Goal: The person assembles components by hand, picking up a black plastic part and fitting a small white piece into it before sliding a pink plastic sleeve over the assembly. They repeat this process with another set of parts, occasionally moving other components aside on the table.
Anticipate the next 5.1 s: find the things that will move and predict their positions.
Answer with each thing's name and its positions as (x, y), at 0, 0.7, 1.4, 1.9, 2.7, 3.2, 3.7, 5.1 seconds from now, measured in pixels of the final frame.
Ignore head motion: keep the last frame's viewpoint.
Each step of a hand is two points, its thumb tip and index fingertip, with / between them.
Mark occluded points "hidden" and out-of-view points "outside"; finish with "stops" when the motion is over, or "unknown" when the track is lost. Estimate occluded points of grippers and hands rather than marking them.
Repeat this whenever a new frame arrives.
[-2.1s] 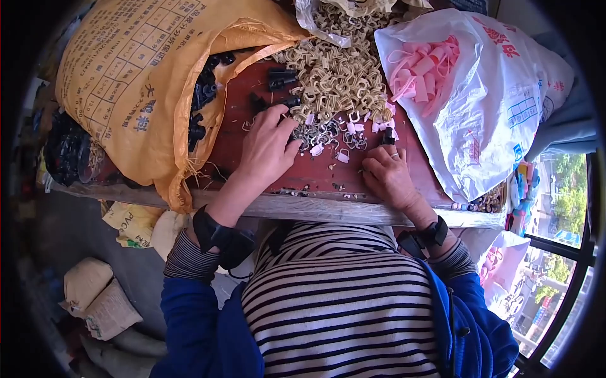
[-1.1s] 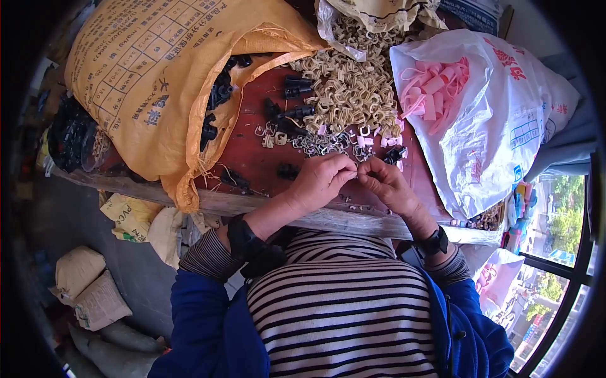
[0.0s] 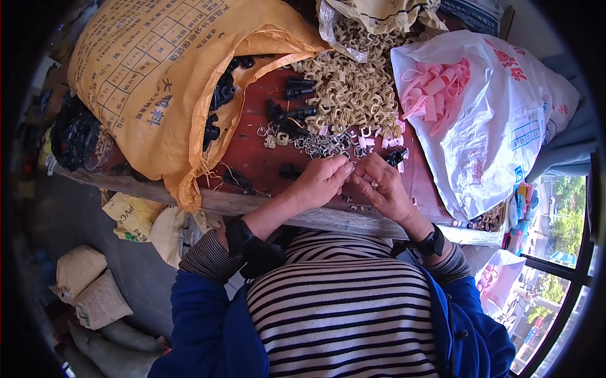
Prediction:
black plastic part: (290, 171) (295, 173) (338, 167) (344, 170) (307, 154) (316, 147) (319, 147) (325, 156)
small metal spring clip: hidden hidden hidden hidden hidden (338, 146) (328, 160) (325, 165)
left hand: (351, 166)/(345, 175) (299, 168)/(297, 157) (321, 167)/(335, 163) (334, 176)/(343, 174) (295, 158)/(302, 156) (304, 152)/(311, 148) (304, 155)/(315, 145) (313, 161)/(323, 159)
right hand: (355, 181)/(359, 174) (367, 174)/(370, 161) (344, 178)/(349, 135) (340, 181)/(339, 139) (337, 157)/(341, 150) (342, 149)/(338, 155) (332, 161)/(334, 162) (331, 164)/(334, 162)

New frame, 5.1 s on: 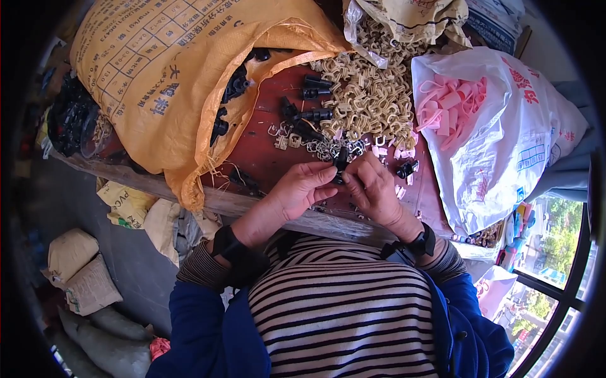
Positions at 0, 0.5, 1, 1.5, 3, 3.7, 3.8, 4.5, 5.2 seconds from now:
black plastic part: (341, 165) (341, 165) (341, 165) (342, 163) (337, 164) (336, 204) (336, 206) (351, 200) (337, 172)
beige plastic clip: hidden hidden hidden hidden (354, 167) (346, 200) (346, 202) (339, 204) (338, 183)
left hand: (328, 169)/(338, 167) (329, 168)/(339, 169) (330, 169)/(340, 168) (332, 169)/(340, 165) (324, 164)/(330, 162) (334, 187)/(337, 198) (333, 188)/(337, 201) (338, 201)/(342, 200) (336, 185)/(334, 169)
right hand: (347, 175)/(350, 173) (345, 178)/(349, 174) (348, 177)/(351, 174) (349, 177)/(354, 164) (354, 179)/(356, 163) (350, 214)/(346, 188) (350, 216)/(346, 191) (359, 210)/(360, 188) (358, 189)/(363, 183)

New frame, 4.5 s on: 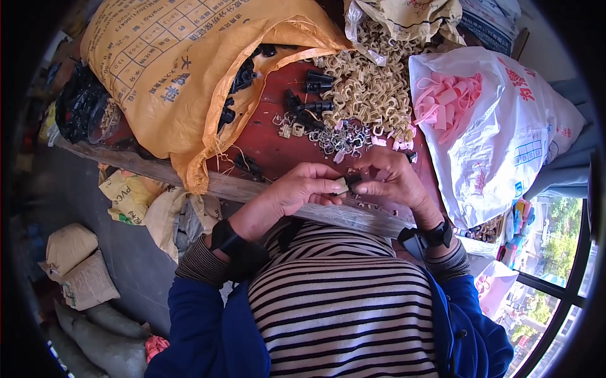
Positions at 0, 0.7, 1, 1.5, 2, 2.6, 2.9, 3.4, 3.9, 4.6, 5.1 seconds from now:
black plastic part: (351, 181) (338, 157) (344, 161) (344, 163) (348, 158) (353, 149) (353, 152) (348, 149) (352, 151) (359, 169) (360, 169)
beige plastic clip: (340, 186) (339, 167) (343, 170) hidden hidden hidden hidden hidden hidden hidden hidden
small pinkish-white plastic piece: hidden hidden (354, 173) (355, 162) (354, 157) (351, 156) (349, 157) (339, 155) (341, 153) (348, 172) (359, 177)
pink plastic sleeve: hidden hidden hidden hidden hidden hidden hidden (461, 125) (456, 143) (377, 167) (365, 175)
left hand: (339, 183)/(342, 184) (337, 168)/(335, 154) (341, 173)/(340, 158) (345, 167)/(347, 160) (345, 158)/(351, 157) (350, 152)/(354, 162) (347, 151)/(350, 164) (337, 148)/(339, 153) (337, 149)/(345, 155) (348, 168)/(353, 168) (352, 173)/(356, 169)
right hand: (359, 190)/(360, 169) (358, 175)/(363, 169) (354, 182)/(355, 176) (357, 165)/(357, 156) (355, 163)/(355, 154) (424, 127)/(428, 114) (437, 123)/(449, 110) (459, 123)/(460, 122) (469, 135)/(456, 130) (379, 161)/(375, 158) (368, 173)/(368, 161)

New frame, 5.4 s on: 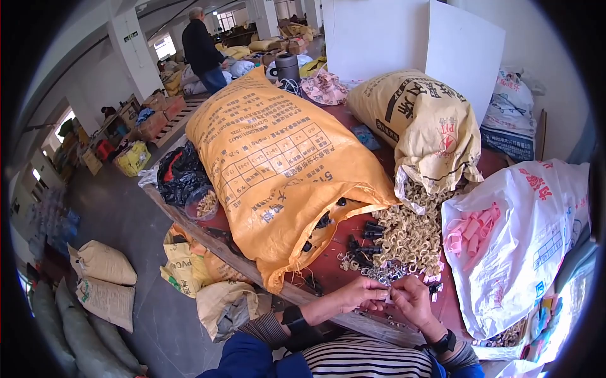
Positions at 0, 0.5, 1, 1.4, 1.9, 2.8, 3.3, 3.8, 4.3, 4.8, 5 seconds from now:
black plastic part: (390, 294) (391, 294) (390, 298) (394, 292) (394, 289) (412, 281) (421, 276) hidden hidden hidden hidden
pink plastic sleeve: (389, 295) (395, 298) (393, 302) (391, 287) (393, 288) (394, 288) (426, 285) hidden hidden hidden hidden
left hand: (385, 292)/(391, 292) (386, 286)/(391, 284) (386, 288)/(391, 284) (388, 287)/(394, 281) (389, 287)/(396, 280) (388, 278)/(392, 271) (379, 272)/(382, 259) (353, 258)/(354, 247) (363, 289)/(365, 281) (366, 281)/(366, 278) (368, 282)/(368, 279)
right hand: (394, 292)/(396, 287) (387, 309)/(384, 280) (380, 315)/(383, 277) (379, 306)/(388, 273) (382, 299)/(390, 273) (382, 295)/(389, 269) (418, 294)/(428, 272) (523, 359)/(535, 354) (457, 308)/(459, 303) (387, 301)/(392, 299) (388, 300)/(392, 298)

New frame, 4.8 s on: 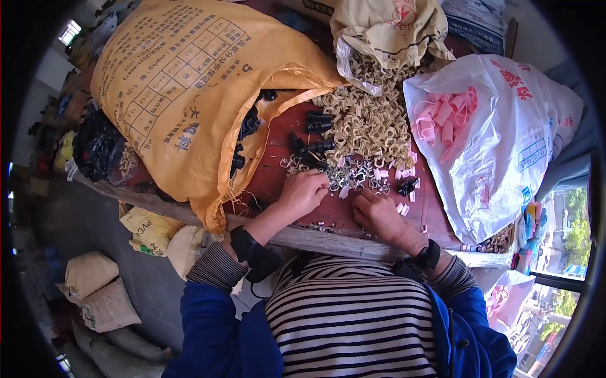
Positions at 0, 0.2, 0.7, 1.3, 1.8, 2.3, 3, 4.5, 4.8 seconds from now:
black plastic part: (257, 205) (257, 205) (257, 205) (257, 205) hidden hidden (290, 186) (346, 196) (341, 193)
left hand: (324, 189)/(323, 185) (327, 190)/(325, 186) (351, 195)/(350, 207) (347, 190)/(350, 204) (271, 212)/(263, 205) (266, 207)/(267, 200) (298, 195)/(292, 180) (341, 200)/(350, 193) (331, 197)/(342, 193)
right hand: (357, 211)/(362, 208) (357, 209)/(361, 206) (353, 205)/(357, 203) (351, 202)/(358, 203) (362, 190)/(365, 189) (363, 195)/(367, 195) (365, 194)/(367, 194) (350, 206)/(350, 202) (348, 204)/(349, 199)

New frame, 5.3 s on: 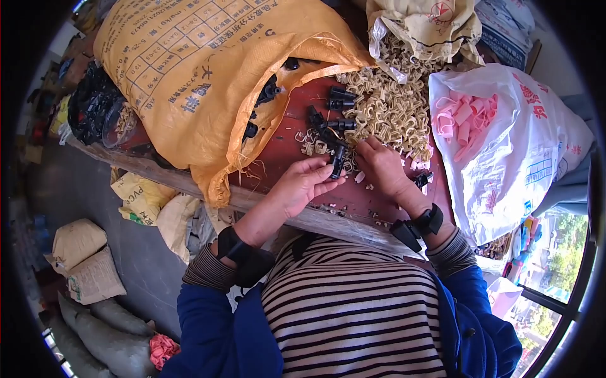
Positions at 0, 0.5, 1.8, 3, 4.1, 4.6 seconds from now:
black plastic part: (337, 162) (347, 160) hidden (368, 177) stops
small metal spring clip: hidden (371, 154) (371, 185) (374, 187) (369, 189) (364, 190)
right hand: (360, 156)/(364, 155) (376, 156)/(373, 166) (378, 184)/(376, 188) (381, 186)/(381, 186) (377, 192)/(381, 189) (372, 194)/(377, 190)

